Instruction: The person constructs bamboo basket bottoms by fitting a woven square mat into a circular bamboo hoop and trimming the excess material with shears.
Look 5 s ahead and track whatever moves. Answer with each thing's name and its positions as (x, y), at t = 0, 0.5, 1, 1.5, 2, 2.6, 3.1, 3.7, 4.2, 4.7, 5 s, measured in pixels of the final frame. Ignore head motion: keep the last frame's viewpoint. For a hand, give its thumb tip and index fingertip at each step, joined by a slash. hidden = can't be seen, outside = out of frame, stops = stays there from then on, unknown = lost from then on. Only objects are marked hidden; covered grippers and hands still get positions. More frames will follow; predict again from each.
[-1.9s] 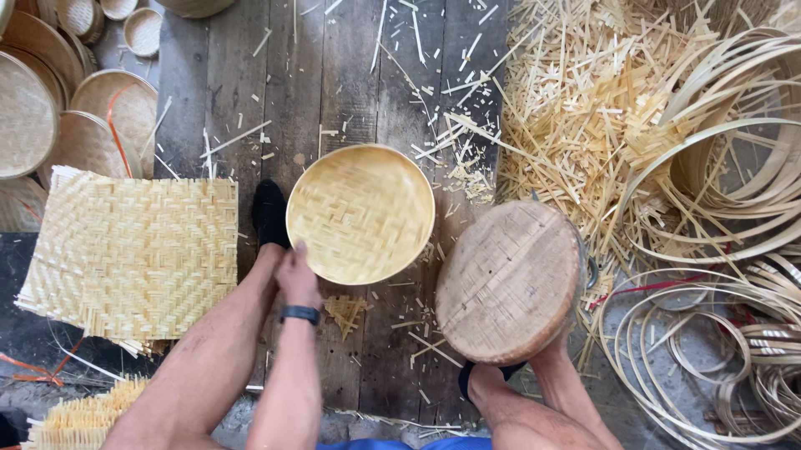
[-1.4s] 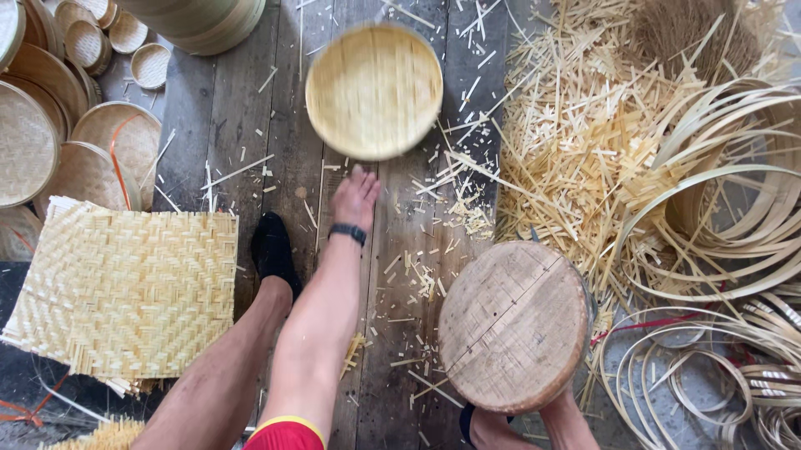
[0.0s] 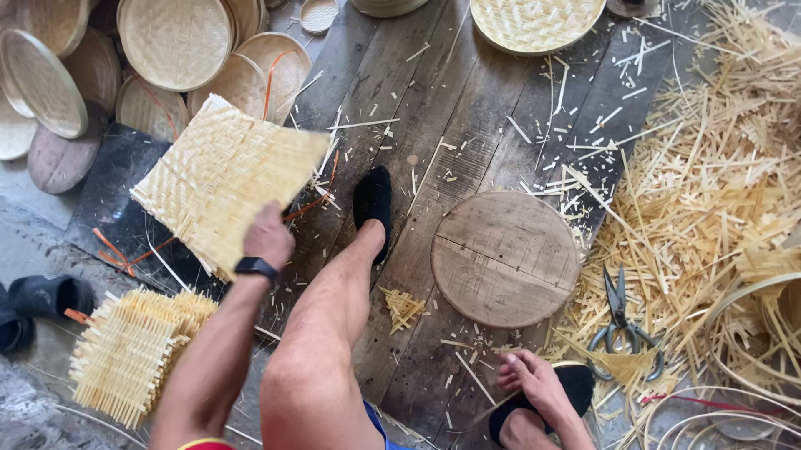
square woven bamboo mat: (228, 179) (511, 168) (508, 255) (508, 243) (543, 244) (505, 243) (497, 245) (505, 236) (542, 263) stops
left hand: (278, 222)/(273, 200) (418, 251)/(463, 232) (445, 237)/(428, 215) (443, 229)/(430, 225) (497, 270)/(493, 272) (441, 233)/(431, 227) (441, 230)/(432, 217) (454, 222)/(425, 196) (510, 205)/(488, 165) (542, 221)/(527, 185) (534, 231)/(522, 203)
right hand: (510, 356)/(502, 356) (605, 313)/(583, 305) (569, 303)/(573, 299) (493, 283)/(511, 248) (499, 282)/(511, 255) (507, 281)/(523, 249) outside outside unknown

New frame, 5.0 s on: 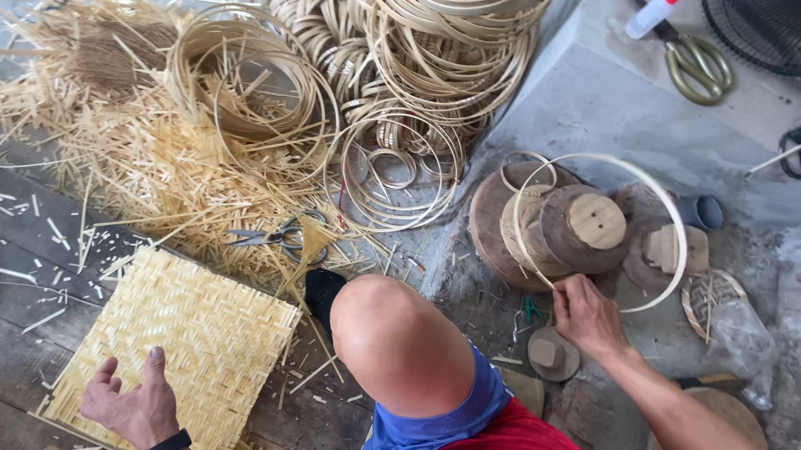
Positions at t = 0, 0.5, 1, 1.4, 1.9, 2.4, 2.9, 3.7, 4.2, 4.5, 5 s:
bamboo rim hoop: hidden hidden outside outside outside outside (70, 217) (136, 337) (241, 341) (220, 336) (104, 337)
left hand: (159, 355)/(119, 369) (160, 373)/(122, 385) (164, 390)/(125, 407) (166, 385)/(130, 399) (157, 393)/(124, 409) (150, 383)/(115, 397) outside/(43, 350) (54, 441)/(103, 424) (112, 387)/(149, 402) (103, 396)/(142, 406) outside
right hand: (556, 295)/(562, 288) (551, 156)/(560, 148) outside outside outside outside (184, 88)/(204, 131) (120, 244)/(129, 223) (113, 380)/(160, 318) (113, 325)/(169, 275) (158, 217)/(176, 243)

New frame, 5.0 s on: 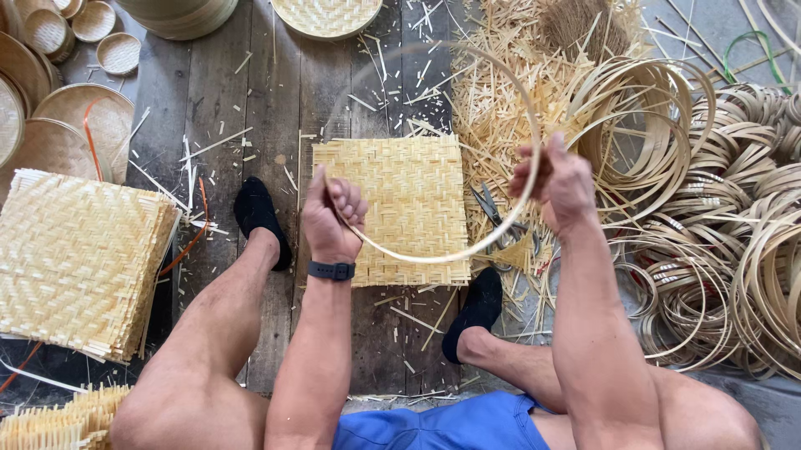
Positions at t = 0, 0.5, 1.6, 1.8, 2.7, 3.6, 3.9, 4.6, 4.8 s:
square woven bamboo mat: (390, 210) (390, 210) (390, 210) (390, 210) (390, 210) (390, 210) (390, 210) (378, 196) (381, 194)
bamboo rim hoop: (432, 151) (424, 210) (389, 193) (379, 208) (379, 210) (381, 219) (381, 217) stops
left hand: (324, 170)/(339, 198) (324, 157)/(327, 182) (308, 192)/(307, 191) (314, 213)/(306, 206) (317, 221)/(309, 219) (318, 232)/(312, 230) (317, 234)/(312, 231) (371, 153)/(372, 148) (372, 151)/(372, 150)
right hand: (554, 132)/(520, 152) (527, 150)/(533, 187) (461, 189)/(466, 181) (443, 205)/(445, 191) (441, 205)/(447, 198) (441, 210)/(445, 203) (442, 209)/(446, 202) (355, 277)/(350, 239) (358, 271)/(352, 237)

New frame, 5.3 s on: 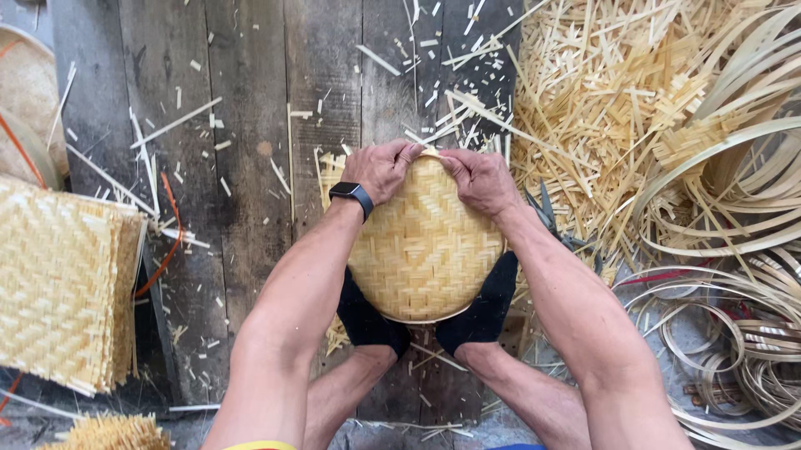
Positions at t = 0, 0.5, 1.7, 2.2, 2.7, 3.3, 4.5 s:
square woven bamboo mat: (422, 235) (421, 232) (423, 238) (418, 239) (395, 207) (414, 237) (428, 255)
bamboo rim hoop: (423, 238) (423, 232) (423, 238) (418, 239) (395, 209) (414, 238) (427, 262)
left hand: (418, 147)/(409, 153) (424, 140)/(414, 149) (356, 144)/(354, 145) (339, 179)/(350, 204) (278, 204)/(287, 215) (317, 216)/(328, 217) (411, 271)/(380, 232)
right hand: (443, 160)/(441, 151) (477, 170)/(471, 164) (374, 155)/(393, 158) (374, 160)/(393, 164) (626, 257)/(641, 250) (497, 219)/(486, 222) (446, 251)/(442, 203)

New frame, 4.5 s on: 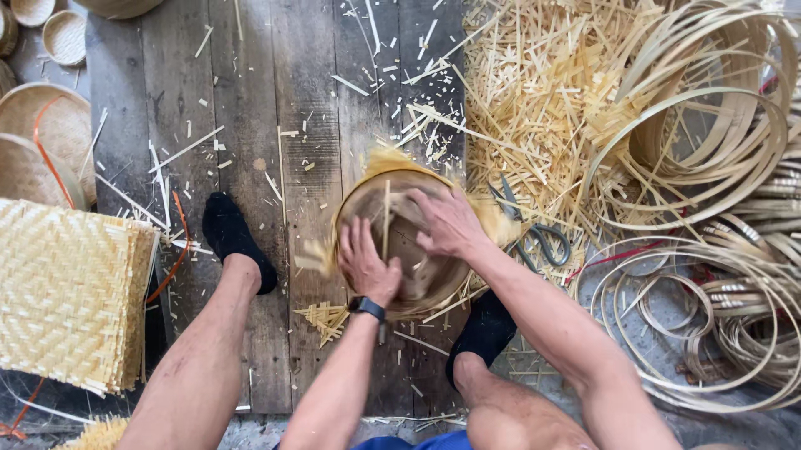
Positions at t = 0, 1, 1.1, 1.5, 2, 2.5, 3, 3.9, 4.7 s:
gray metal shears: (528, 228) (527, 224) (527, 230) (543, 248) (553, 255) (527, 247) (496, 229) (492, 218) (480, 209)
left hand: (392, 257)/(359, 220) (388, 258)/(358, 221) (391, 253)/(361, 221) (454, 244)/(405, 208) (457, 250)/(406, 210) (457, 250)/(406, 209) (455, 254)/(412, 207) (440, 275)/(430, 214) (457, 233)/(397, 212)
right hand: (420, 234)/(412, 188) (529, 239)/(545, 226) (531, 261)/(555, 238) (537, 282)/(539, 275) (570, 266)/(586, 261) (516, 258)/(540, 263) (504, 240)/(524, 240) (504, 221)/(519, 219) (491, 225)/(513, 208)

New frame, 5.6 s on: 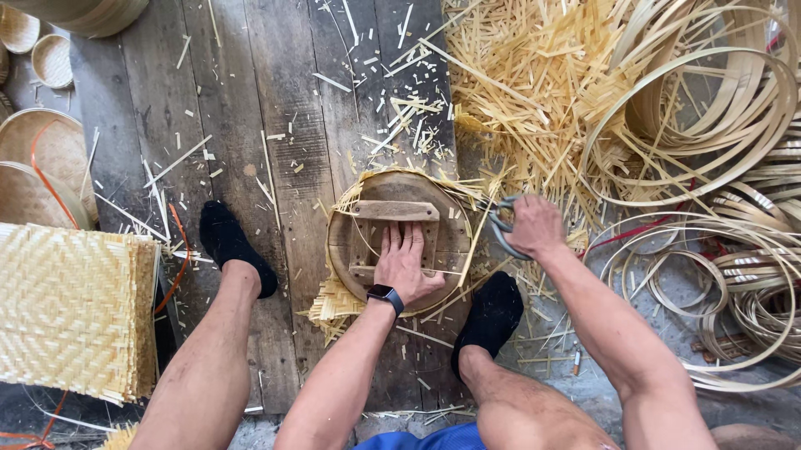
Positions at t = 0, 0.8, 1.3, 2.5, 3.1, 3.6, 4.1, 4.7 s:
gray metal shears: (491, 210) (482, 203) (459, 199) (492, 210) (489, 212) (493, 211) (499, 214) (500, 229)
left hand: (443, 276)/(413, 218) (419, 290)/(415, 231) (447, 236)/(383, 208) (430, 287)/(424, 222) (448, 239)/(392, 221) (446, 253)/(408, 219) (446, 270)/(417, 226) (436, 286)/(421, 234)
right hand: (498, 215)/(518, 204) (510, 213)/(515, 217) (486, 203)/(498, 201) (504, 220)/(519, 207) (504, 219)/(514, 206) (502, 217)/(517, 212) (503, 215)/(520, 210) (509, 220)/(524, 210)

